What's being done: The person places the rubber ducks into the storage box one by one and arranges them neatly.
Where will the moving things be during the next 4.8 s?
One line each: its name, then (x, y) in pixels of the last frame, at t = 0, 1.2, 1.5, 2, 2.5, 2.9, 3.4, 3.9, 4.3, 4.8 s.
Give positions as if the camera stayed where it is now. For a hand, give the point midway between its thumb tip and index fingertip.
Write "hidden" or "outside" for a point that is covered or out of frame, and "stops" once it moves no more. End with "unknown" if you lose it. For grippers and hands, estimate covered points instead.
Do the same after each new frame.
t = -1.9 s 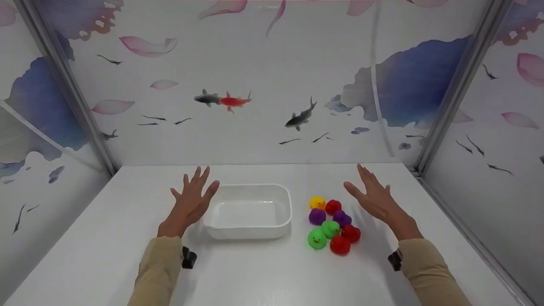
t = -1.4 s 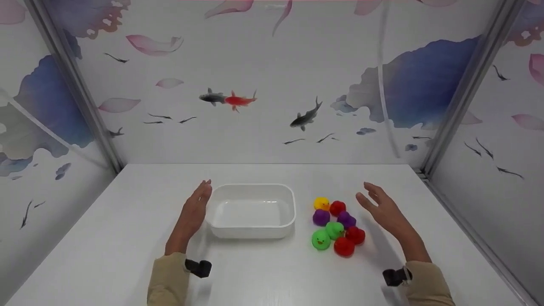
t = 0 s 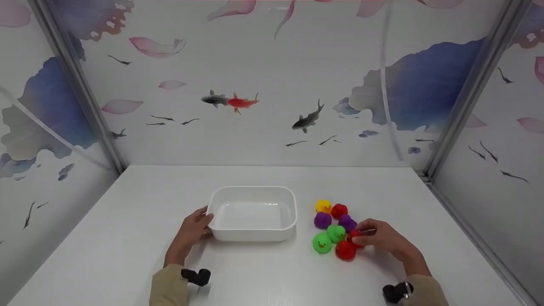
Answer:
red rubber duck: (356, 239) (352, 223) (346, 219) (330, 212) (309, 206) (291, 198) (271, 195) (251, 195) (239, 198) (232, 205)
right hand: (357, 235) (353, 219) (347, 214) (333, 208) (313, 202) (296, 194) (275, 192) (255, 191) (242, 195) (236, 203)

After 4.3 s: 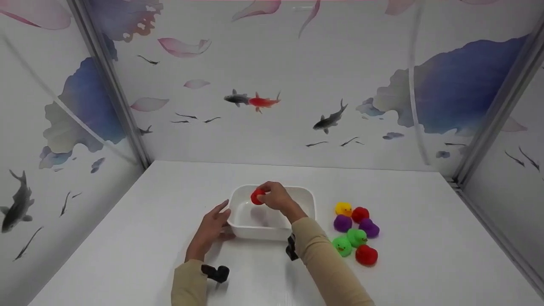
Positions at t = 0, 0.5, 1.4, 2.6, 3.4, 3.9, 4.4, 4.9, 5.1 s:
red rubber duck: (258, 197) (252, 204) stops
right hand: (262, 194) (255, 201) (255, 201) (301, 185) (350, 181) (350, 194) (350, 203) stops

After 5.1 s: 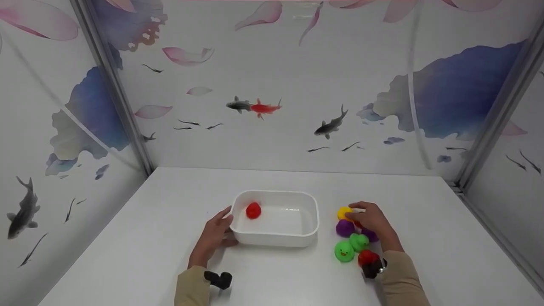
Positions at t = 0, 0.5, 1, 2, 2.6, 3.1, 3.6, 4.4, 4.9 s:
yellow rubber duck: (345, 214) (346, 211) (341, 201) (301, 196) (281, 196) (273, 205) (269, 211) stops
right hand: (350, 211) (351, 209) (345, 199) (307, 193) (284, 193) (277, 202) (274, 208) (284, 193) (322, 193)

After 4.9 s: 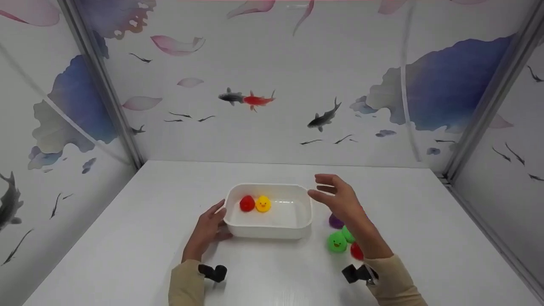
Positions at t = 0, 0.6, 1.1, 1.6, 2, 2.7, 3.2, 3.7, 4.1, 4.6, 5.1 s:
purple rubber duck: (364, 224) (364, 224) (364, 224) (364, 224) (364, 224) (364, 222) (363, 211) (357, 203) (343, 201) (331, 201) (305, 195)
right hand: (315, 185) (353, 183) (362, 196) (363, 214) (363, 217) (363, 218) (362, 208) (357, 200) (344, 198) (334, 198) (309, 192)

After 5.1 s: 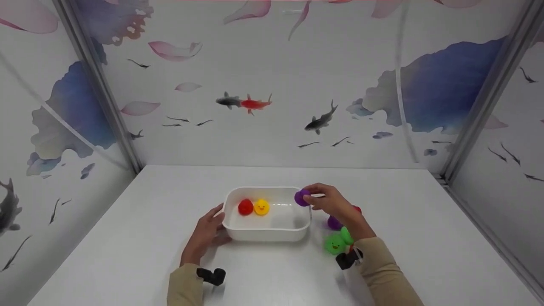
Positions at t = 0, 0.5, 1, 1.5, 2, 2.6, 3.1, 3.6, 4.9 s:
purple rubber duck: (303, 197) (291, 197) (280, 204) (278, 207) stops
right hand: (307, 195) (294, 195) (283, 201) (282, 204) (280, 204) (291, 197) (320, 198) (334, 202) (334, 216)

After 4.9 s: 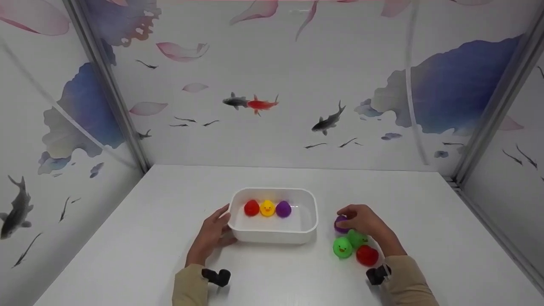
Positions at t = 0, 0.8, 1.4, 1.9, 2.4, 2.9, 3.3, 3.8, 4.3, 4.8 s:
purple rubber duck: (342, 224) (337, 214) (326, 206) (311, 201) (302, 202) (299, 203) (300, 206) stops
right hand: (341, 219) (337, 213) (328, 205) (314, 200) (306, 200) (303, 200) (303, 203) (302, 206) (308, 200) (329, 209)

